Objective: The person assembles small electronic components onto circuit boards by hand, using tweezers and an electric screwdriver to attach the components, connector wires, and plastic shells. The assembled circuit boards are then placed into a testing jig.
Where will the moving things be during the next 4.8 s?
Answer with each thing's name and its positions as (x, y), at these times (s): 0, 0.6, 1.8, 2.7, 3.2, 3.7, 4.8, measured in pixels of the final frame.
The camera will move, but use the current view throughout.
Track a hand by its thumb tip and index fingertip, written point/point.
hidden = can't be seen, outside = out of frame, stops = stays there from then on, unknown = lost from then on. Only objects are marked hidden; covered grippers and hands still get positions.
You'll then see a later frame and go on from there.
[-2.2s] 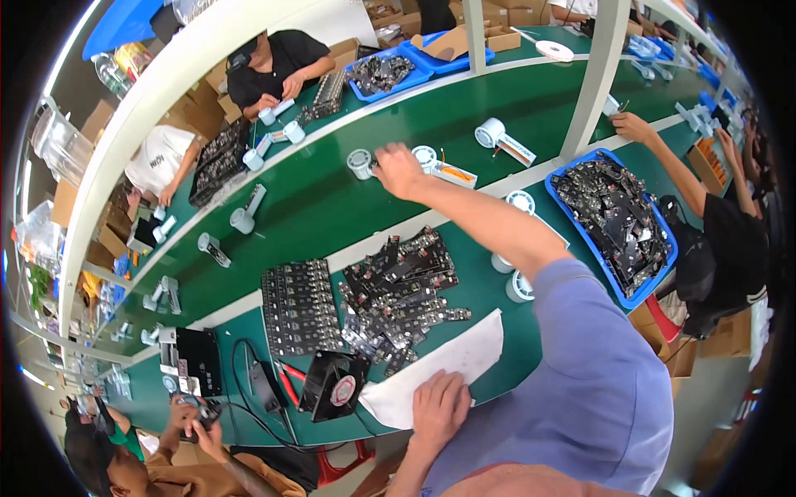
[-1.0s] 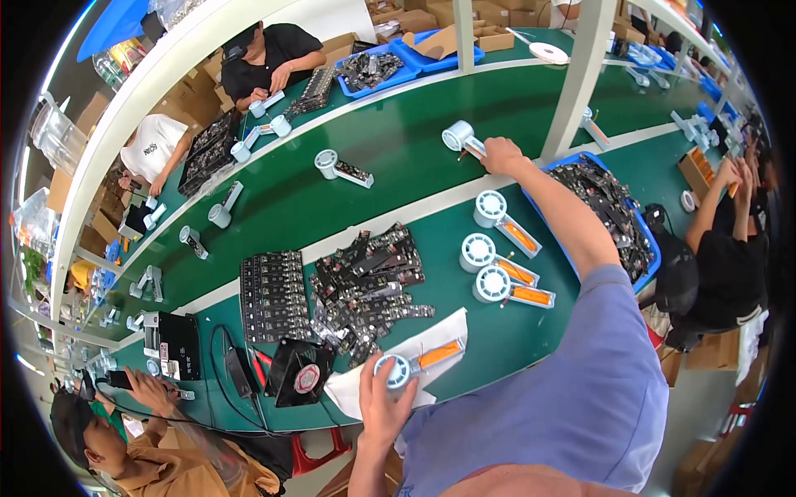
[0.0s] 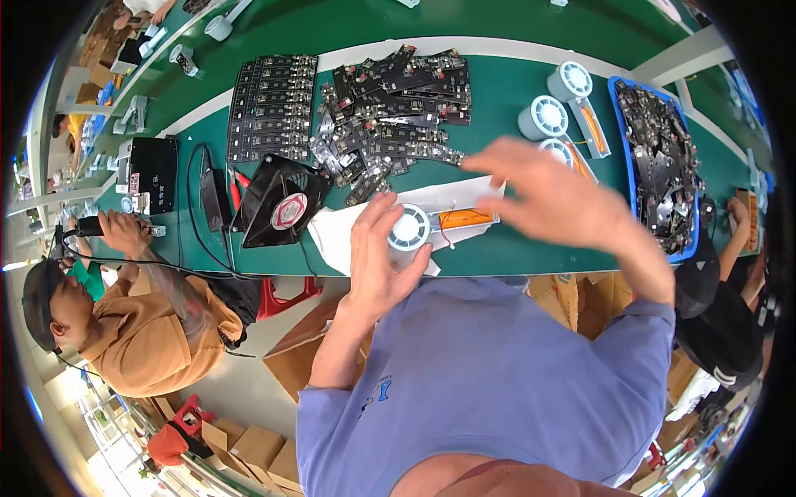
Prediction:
light blue handheld fan with orange battery: (435, 225) (438, 208) (441, 214) (447, 214) stops
narrow black circuit board: (438, 154) (434, 151) (516, 204) (487, 215) (479, 221) stops
left hand: (425, 244)/(403, 205) (438, 223)/(445, 202) (444, 223)/(443, 212) stops
right hand: (487, 187)/(476, 159) (465, 170)/(462, 151) (519, 215)/(527, 197) (491, 229)/(489, 196) (466, 222)/(464, 202) (463, 230)/(460, 210) (458, 223)/(458, 210)

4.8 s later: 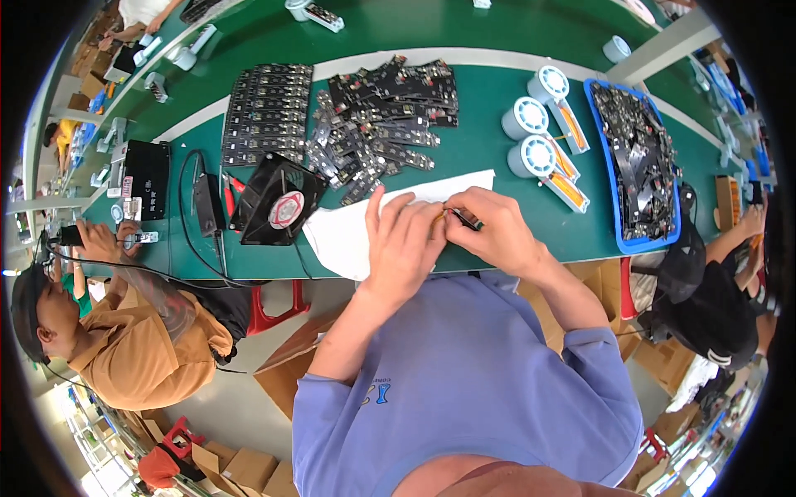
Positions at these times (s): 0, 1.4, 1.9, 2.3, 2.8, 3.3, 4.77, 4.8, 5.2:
narrow black circuit board: (465, 217) (470, 197) (467, 216) stops
left hand: (436, 221)/(438, 211) (441, 235)/(449, 229) (440, 223)/(443, 212) stops
right hand: (448, 219)/(448, 207) (460, 200)/(453, 192) (458, 224)/(454, 204) stops

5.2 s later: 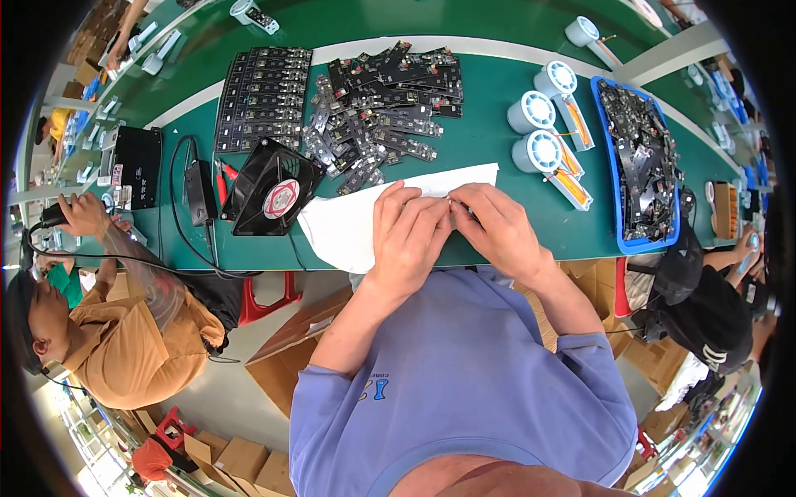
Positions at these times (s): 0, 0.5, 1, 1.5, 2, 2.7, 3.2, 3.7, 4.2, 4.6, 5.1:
light blue handheld fan with orange battery: (434, 216) (437, 207) (435, 204) (432, 201) (430, 208) (427, 210) (423, 206) (426, 186) outside outside outside
light blue handheld fan with orange battery: (591, 40) (591, 40) (591, 40) (591, 40) (591, 40) (591, 40) (591, 40) (591, 40) (591, 40) (591, 40) (551, 22)
narrow black circuit board: (468, 212) (479, 213) (481, 214) (472, 209) (458, 206) (444, 212) (436, 207) (454, 186) outside outside outside
left hand: (442, 213)/(445, 205) (437, 212)/(441, 203) (428, 217)/(435, 201) (421, 225)/(431, 206) (419, 223)/(423, 209) (420, 222)/(424, 200) (421, 220)/(421, 197) (425, 240)/(431, 222) (420, 241)/(424, 226) stops
right hand: (456, 212)/(455, 194) (467, 215)/(465, 193) (470, 228)/(464, 210) (470, 218)/(467, 191) (469, 216)/(456, 193) (446, 220)/(434, 202) (442, 224)/(431, 206) (467, 196)/(456, 177) outside outside (567, 51)/(564, 36)

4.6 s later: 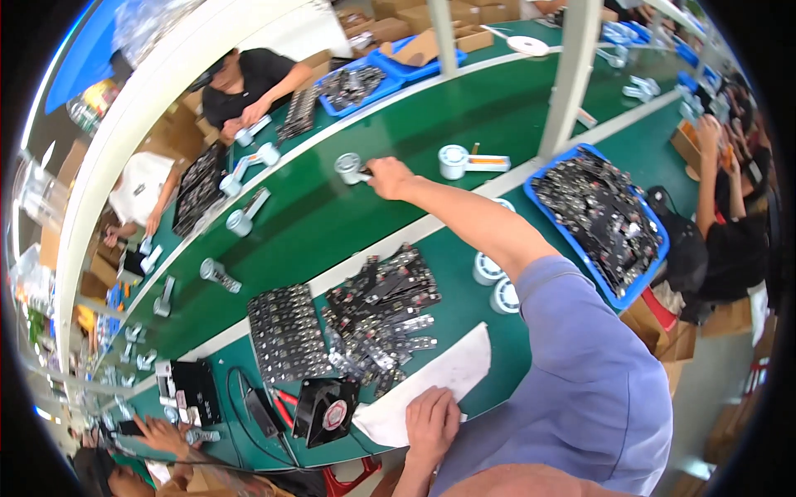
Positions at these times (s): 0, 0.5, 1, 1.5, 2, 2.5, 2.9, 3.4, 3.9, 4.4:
light blue handheld fan with orange battery: (471, 163) (466, 165) (445, 119) (438, 128) stops
light blue handheld fan with orange battery: (502, 209) (502, 209) (502, 209) (502, 209) (505, 220) (454, 385) stops
narrow black circuit board: hidden hidden hidden hidden hidden hidden (375, 275) (424, 292) (504, 343) (486, 368)
left hand: (451, 401)/(451, 392) (450, 398)/(451, 390) (449, 399)/(449, 391) (448, 401)/(448, 392) (448, 409)/(433, 394) (445, 406)/(415, 379) (436, 407)/(434, 395) (460, 397)/(464, 385) (462, 391)/(458, 386) (460, 390)/(458, 382)
right hand: (377, 179)/(374, 172) (496, 164)/(488, 152) (458, 138)/(467, 131) (477, 166)/(479, 153) (517, 245)/(515, 231) (418, 308)/(408, 299) (388, 287)/(375, 279) (423, 298)/(423, 285) (508, 346)/(499, 337) (483, 374)/(474, 363)

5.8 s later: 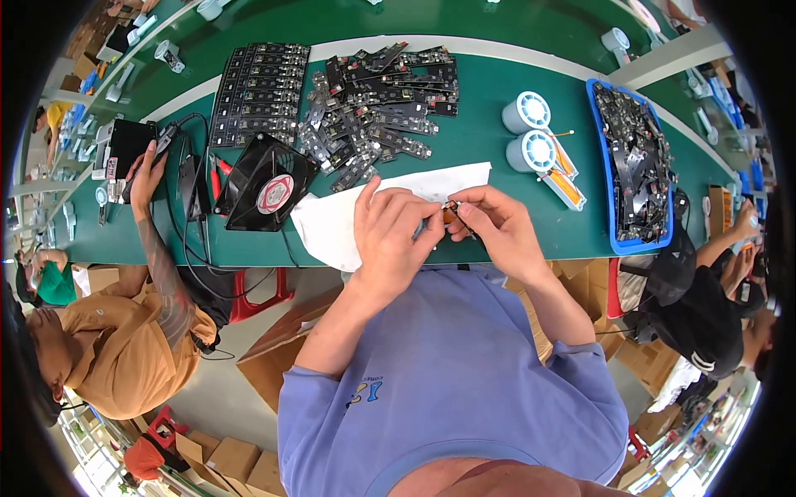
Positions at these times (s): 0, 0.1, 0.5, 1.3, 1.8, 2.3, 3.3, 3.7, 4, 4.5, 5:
light blue handheld fan with orange battery: (434, 220) (434, 220) (434, 225) (419, 225) (416, 224) (431, 218) (431, 221) (432, 222) (434, 223) (409, 226) (405, 213)
narrow black circuit board: (461, 219) (461, 219) (466, 217) (442, 211) (442, 207) (464, 205) (462, 214) (465, 219) (466, 221) (449, 215) (434, 210)
left hand: (433, 215)/(433, 209) (434, 215)/(435, 209) (436, 215)/(436, 212) (423, 217)/(427, 211) (417, 218)/(422, 208) (429, 228)/(435, 216) (432, 219)/(435, 213) (432, 219)/(435, 211) (433, 220)/(438, 211) (413, 216)/(415, 209) (399, 212)/(403, 209)
right hand: (461, 207)/(449, 201) (460, 208)/(448, 201) (457, 216)/(450, 202) (436, 217)/(440, 203) (439, 213)/(438, 203) (456, 209)/(449, 199) (453, 220)/(447, 203) (451, 221)/(446, 204) (450, 221)/(452, 207) (426, 229)/(433, 214) (443, 232)/(441, 214)

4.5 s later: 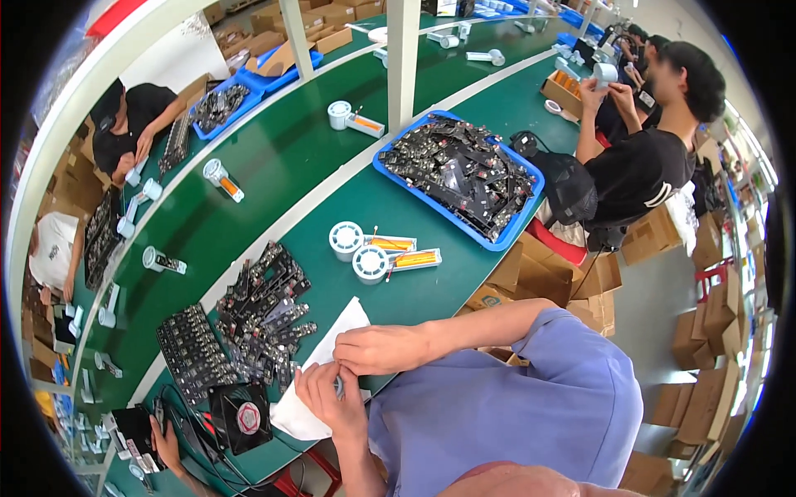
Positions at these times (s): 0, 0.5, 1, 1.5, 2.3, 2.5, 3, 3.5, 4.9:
light blue handheld fan with orange battery: (342, 379) (336, 372) (343, 366) (343, 371) (343, 366) (342, 365) (342, 367) (343, 365) (267, 270)
narrow black circuit board: (357, 353) (347, 357) (353, 354) (350, 360) (353, 348) (352, 346) (351, 349) (353, 350) (281, 258)
left hand: (341, 370)/(335, 367) (333, 374)/(331, 371) (346, 374)/(322, 351) (349, 379)/(327, 356) (348, 382)/(342, 370) (351, 378)/(344, 369) (353, 376)/(337, 365) (348, 379)/(341, 368) (347, 391)/(334, 382)
right hand: (352, 373)/(348, 361) (366, 365)/(354, 355) (379, 350)/(357, 346) (372, 354)/(351, 352) (374, 346)/(354, 338) (374, 344)/(354, 336) (374, 345)/(351, 339) (376, 346)/(354, 339) (303, 262)/(291, 255)

